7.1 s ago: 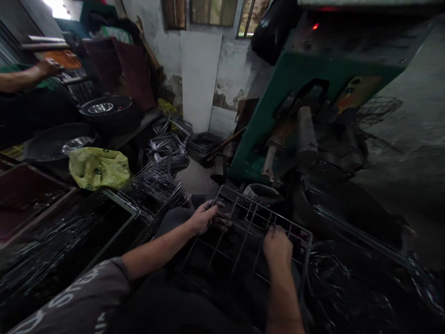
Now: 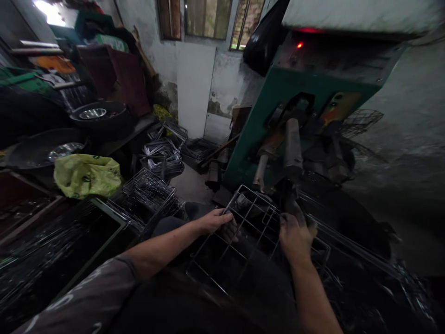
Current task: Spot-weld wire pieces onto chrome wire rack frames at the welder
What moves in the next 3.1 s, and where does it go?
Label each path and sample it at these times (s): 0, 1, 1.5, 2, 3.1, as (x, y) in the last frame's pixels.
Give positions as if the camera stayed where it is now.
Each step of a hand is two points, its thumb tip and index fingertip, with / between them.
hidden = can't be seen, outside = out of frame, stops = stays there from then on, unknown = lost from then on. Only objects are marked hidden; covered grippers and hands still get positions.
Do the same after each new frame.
chrome wire rack frame: (252, 246) (253, 232) (253, 232) (256, 229) (252, 233)
left hand: (232, 215)/(234, 223) (227, 206)/(230, 213) (229, 201)/(232, 210) stops
right hand: (282, 218)/(279, 216) (274, 202)/(271, 203) (274, 198)/(272, 199) (275, 196)/(272, 197) unknown

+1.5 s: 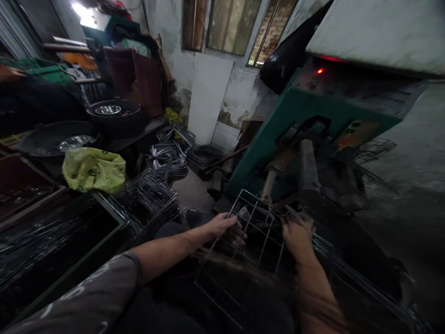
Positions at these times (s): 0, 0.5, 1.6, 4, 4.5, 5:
chrome wire rack frame: (259, 252) (262, 250) (259, 255) (235, 242) (249, 259) (248, 260)
left hand: (238, 217)/(239, 226) (239, 214)/(241, 223) (239, 217)/(240, 225) (213, 221)/(215, 224) (216, 222)/(215, 227) (216, 224)/(216, 229)

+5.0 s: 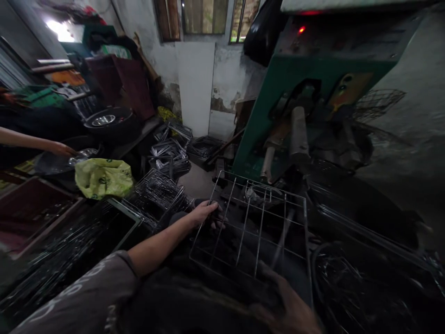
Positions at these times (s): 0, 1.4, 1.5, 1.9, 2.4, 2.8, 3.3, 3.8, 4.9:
chrome wire rack frame: (252, 230) (257, 230) (257, 229) (264, 218) (267, 215) (267, 213) (267, 212) (264, 192) (257, 159)
long narrow U-shaped wire piece: hidden (258, 225) (259, 224) (265, 213) (267, 207) (267, 206) (267, 205) (267, 187) (259, 155)
left hand: (218, 203)/(220, 209) (221, 201)/(222, 208) (222, 199)/(223, 205) (228, 190)/(229, 196) (231, 187)/(232, 194) (232, 186)/(232, 193) (233, 185)/(233, 193) (232, 174)/(234, 180) (230, 149)/(232, 153)

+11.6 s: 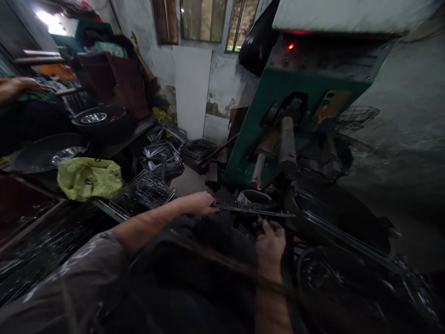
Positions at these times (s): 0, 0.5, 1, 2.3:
chrome wire rack frame: (252, 211) (250, 209) (247, 204) (242, 192)
left hand: (218, 210)/(211, 211) (217, 210)/(209, 210) (217, 205)/(207, 207) (218, 199)/(208, 203)
right hand: (264, 221)/(272, 225) (263, 212)/(270, 216) (260, 205)/(269, 209) unknown

